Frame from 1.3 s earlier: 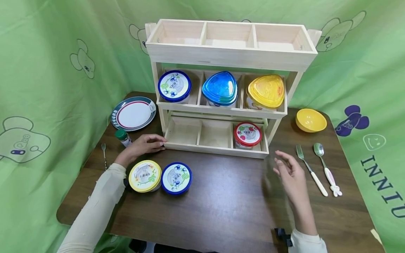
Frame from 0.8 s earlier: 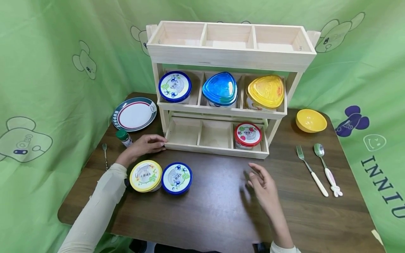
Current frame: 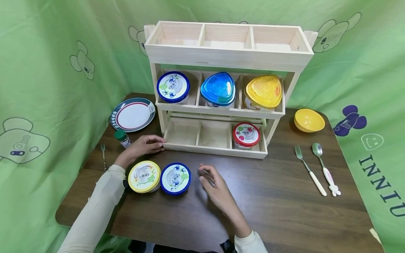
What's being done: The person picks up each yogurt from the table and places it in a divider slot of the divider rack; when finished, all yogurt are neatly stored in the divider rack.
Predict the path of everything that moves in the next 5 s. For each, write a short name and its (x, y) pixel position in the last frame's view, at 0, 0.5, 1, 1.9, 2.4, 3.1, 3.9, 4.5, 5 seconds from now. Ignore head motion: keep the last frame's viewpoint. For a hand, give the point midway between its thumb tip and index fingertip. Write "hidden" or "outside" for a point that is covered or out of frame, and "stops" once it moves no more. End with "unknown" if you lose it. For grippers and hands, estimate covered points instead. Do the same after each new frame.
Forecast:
round yogurt cup with blue-rimmed lid: (176, 179) (176, 179) (176, 179) (214, 187) (245, 178) (250, 158) (223, 153) (209, 143) (208, 130)
right hand: (202, 175) (185, 177) (182, 178) (222, 187) (254, 179) (261, 160) (232, 154) (218, 144) (217, 130)

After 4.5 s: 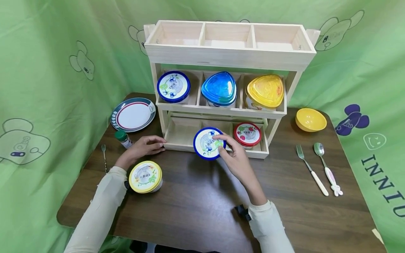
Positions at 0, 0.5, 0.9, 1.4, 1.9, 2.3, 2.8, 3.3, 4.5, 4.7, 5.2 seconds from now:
round yogurt cup with blue-rimmed lid: (209, 143) (209, 130) (210, 131) stops
round yogurt cup with yellow-rimmed lid: (146, 176) (146, 176) (146, 176) (146, 176) (146, 176) (146, 176) (146, 176) (146, 176) (146, 177) (145, 177) (165, 189)
right hand: (219, 145) (218, 130) (218, 132) (223, 135) (250, 141) (276, 152) (256, 176) (211, 176) (151, 178) (150, 178) (173, 188)

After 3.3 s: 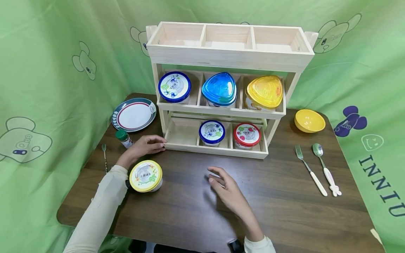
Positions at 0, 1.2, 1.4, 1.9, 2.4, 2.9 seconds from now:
round yogurt cup with yellow-rimmed lid: (146, 176) (146, 176) (145, 176) (165, 189) (201, 171) (187, 151)
right hand: (211, 175) (151, 177) (151, 177) (173, 187) (208, 171) (195, 149)

